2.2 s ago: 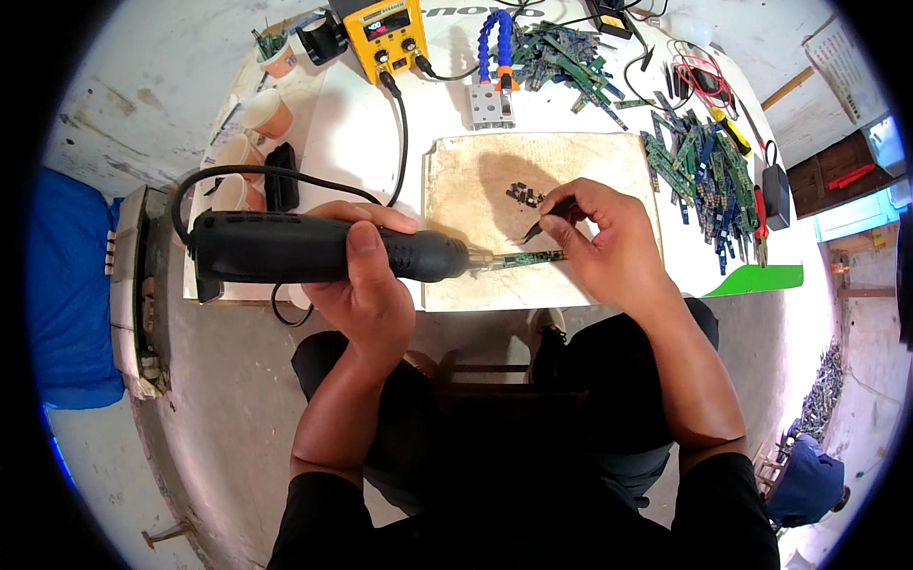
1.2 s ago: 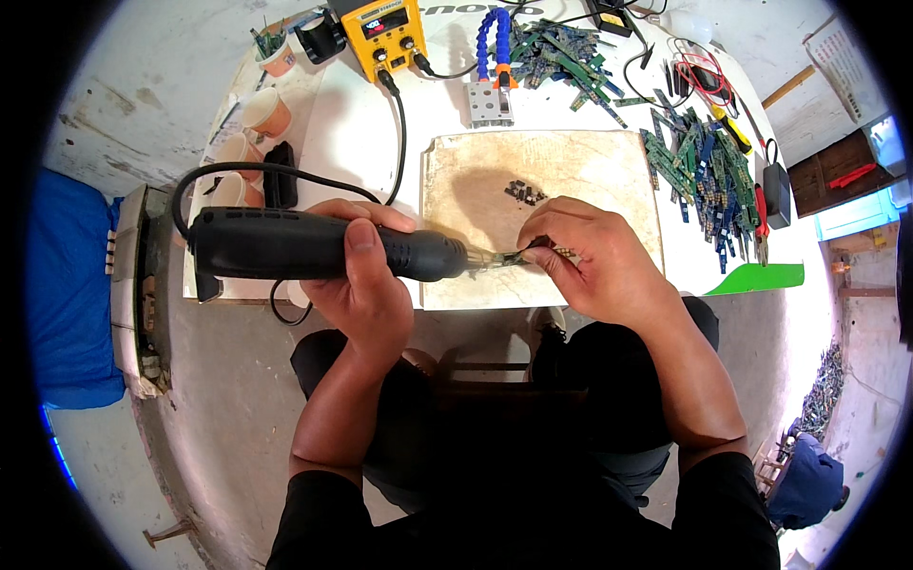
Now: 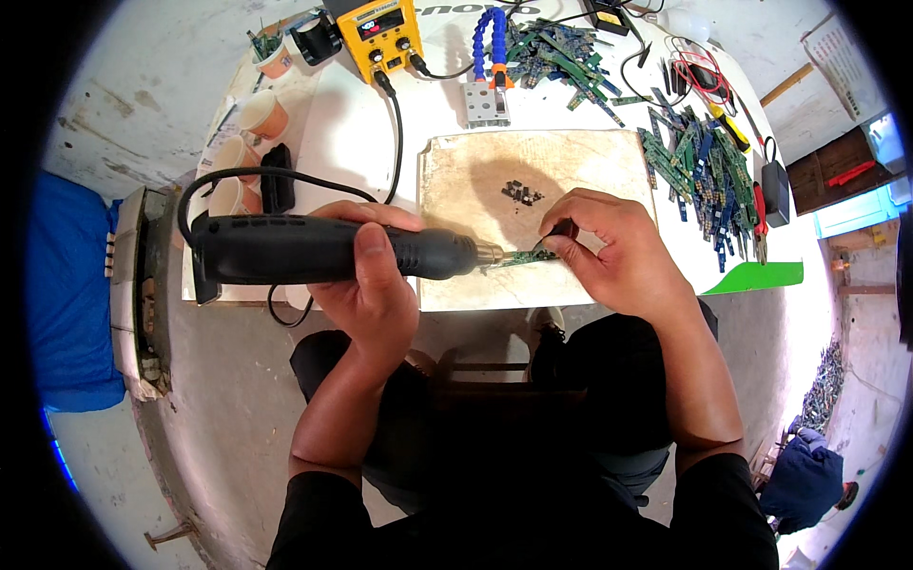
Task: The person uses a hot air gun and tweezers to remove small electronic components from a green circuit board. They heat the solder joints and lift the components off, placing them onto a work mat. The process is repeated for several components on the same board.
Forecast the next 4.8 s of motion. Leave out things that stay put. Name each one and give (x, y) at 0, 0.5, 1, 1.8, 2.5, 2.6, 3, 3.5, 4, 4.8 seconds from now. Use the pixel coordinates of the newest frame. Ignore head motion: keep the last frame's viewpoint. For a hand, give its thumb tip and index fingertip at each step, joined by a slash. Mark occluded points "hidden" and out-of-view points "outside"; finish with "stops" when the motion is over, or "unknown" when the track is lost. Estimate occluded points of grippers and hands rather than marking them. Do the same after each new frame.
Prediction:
black tweezers: (556, 232) (551, 235) (551, 234) (550, 237) (552, 237) (550, 236) (549, 237) (554, 231) (558, 182) (544, 237)
right hand: (559, 245)/(557, 233) (557, 245)/(552, 236) (558, 245)/(553, 237) (559, 249)/(551, 237) (558, 248)/(552, 239) (558, 249)/(551, 240) (557, 248)/(551, 237) (561, 238)/(554, 227) (559, 190)/(559, 178) (546, 247)/(541, 237)

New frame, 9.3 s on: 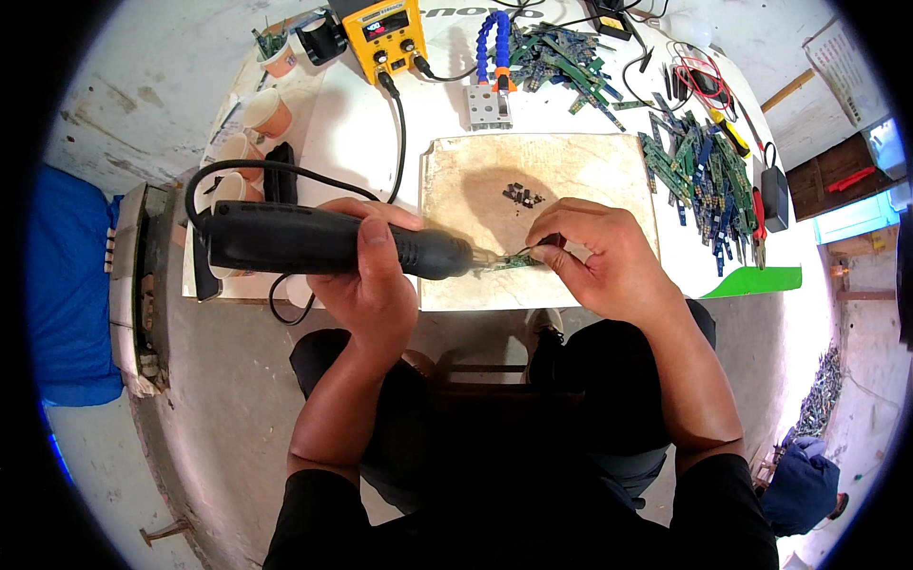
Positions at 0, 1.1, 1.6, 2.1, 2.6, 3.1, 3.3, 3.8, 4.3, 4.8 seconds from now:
black hot air gun: (337, 242) (327, 241) (335, 243) (337, 241) (353, 243) (358, 239) stops
black tweezers: (544, 242) (539, 211) (583, 224) (579, 248) stops
left hand: (368, 218)/(371, 208) (358, 211)/(362, 210) (372, 216)/(368, 209) (374, 218)/(372, 204) (393, 220)/(386, 210) (399, 218)/(388, 206) stops
right hand: (546, 253)/(542, 244) (538, 221)/(535, 208) (585, 233)/(584, 222) (582, 257)/(580, 247) (576, 253)/(576, 245) stops

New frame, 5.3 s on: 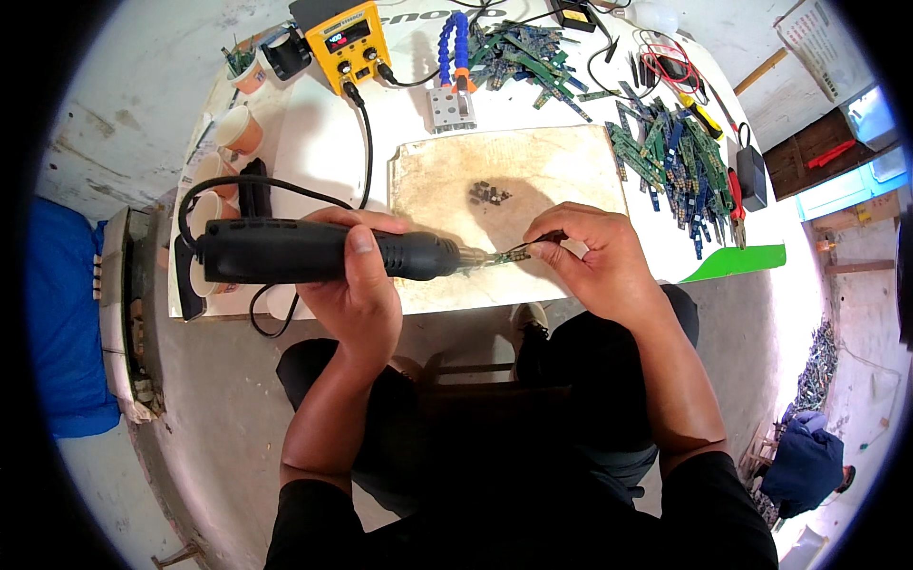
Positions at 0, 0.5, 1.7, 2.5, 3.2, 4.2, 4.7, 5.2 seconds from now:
left hand: (354, 226)/(352, 212) (348, 225)/(346, 211) (346, 222)/(344, 208) (360, 226)/(355, 209) (365, 228)/(359, 212) (368, 231)/(361, 213) (374, 232)/(366, 213) (376, 231)/(365, 215)

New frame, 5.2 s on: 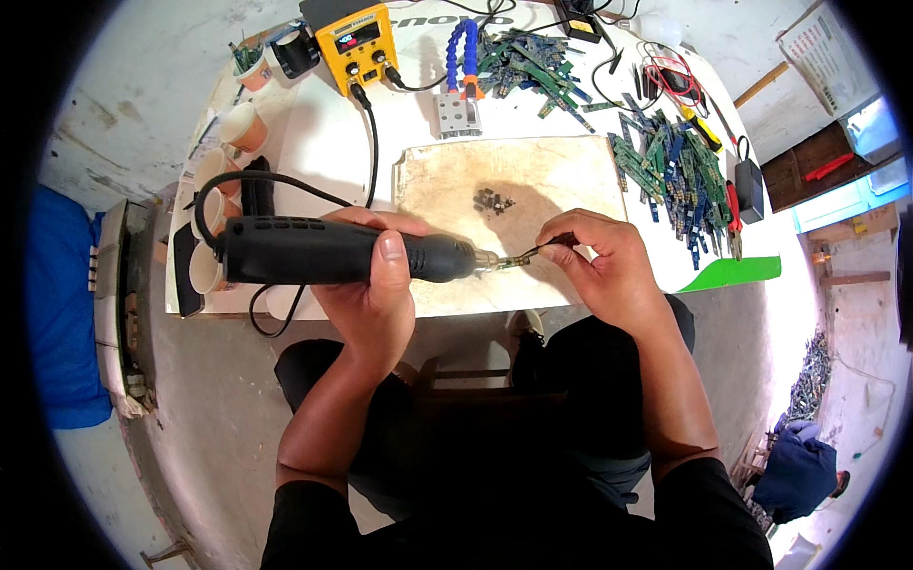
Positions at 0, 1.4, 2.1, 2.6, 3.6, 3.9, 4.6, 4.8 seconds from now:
black hot air gun: (349, 252) (347, 255) (349, 254) (366, 253) (375, 253) stops
left hand: (385, 235)/(374, 218) (385, 240)/(373, 219) (382, 236)/(374, 218) (397, 238)/(389, 219) (421, 241)/(399, 221) stops
right hand: (551, 251)/(549, 240) (553, 251)/(550, 242) (563, 237)/(564, 226) (566, 251)/(568, 241) stops

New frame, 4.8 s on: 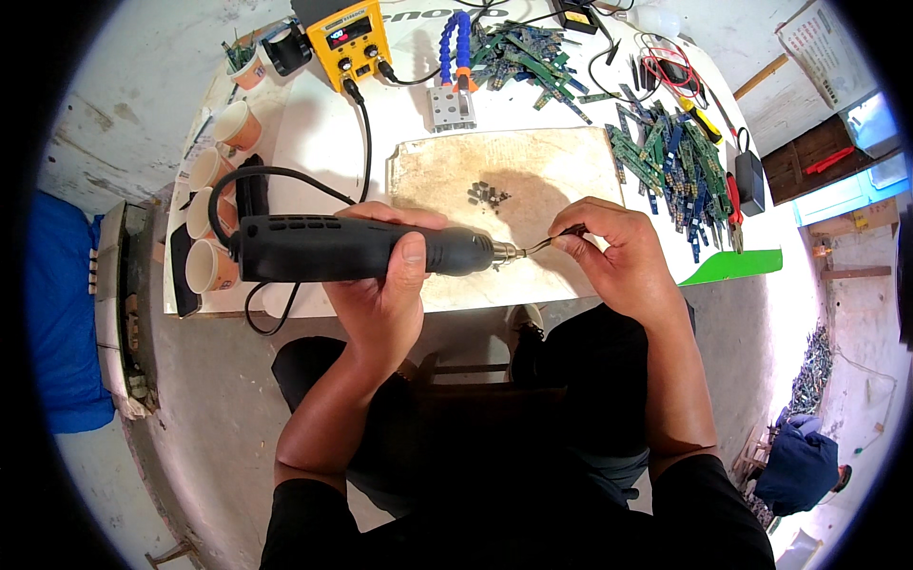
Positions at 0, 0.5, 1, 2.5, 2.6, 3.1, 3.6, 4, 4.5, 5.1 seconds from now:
black hot air gun: (367, 249) (367, 247) (362, 247) (359, 247) (358, 248) (358, 245) (356, 246) (356, 247) (332, 243) (287, 227)
black tweezers: (559, 235) (559, 235) (559, 235) (560, 233) (560, 233) (561, 231) (560, 231) (560, 231) (536, 192) (530, 248)
narrow green circuit board: (492, 264) (492, 264) (492, 264) (492, 264) (492, 264) (492, 264) (492, 264) (492, 264) (492, 264) (463, 264)
left hand: (417, 239)/(392, 217) (413, 236)/(391, 215) (411, 234)/(388, 214) (404, 235)/(384, 214) (404, 235)/(384, 213) (402, 233)/(382, 211) (402, 234)/(381, 212) (392, 230)/(381, 211) (350, 221)/(352, 203) (290, 203)/(309, 196)
right hand: (563, 244)/(561, 234) (563, 241)/(561, 231) (562, 242)/(562, 230) (562, 238)/(562, 229) (562, 238)/(562, 229) (561, 239)/(562, 230) (561, 238)/(561, 228) (561, 239)/(561, 231) (538, 201)/(538, 187) (533, 258)/(529, 246)

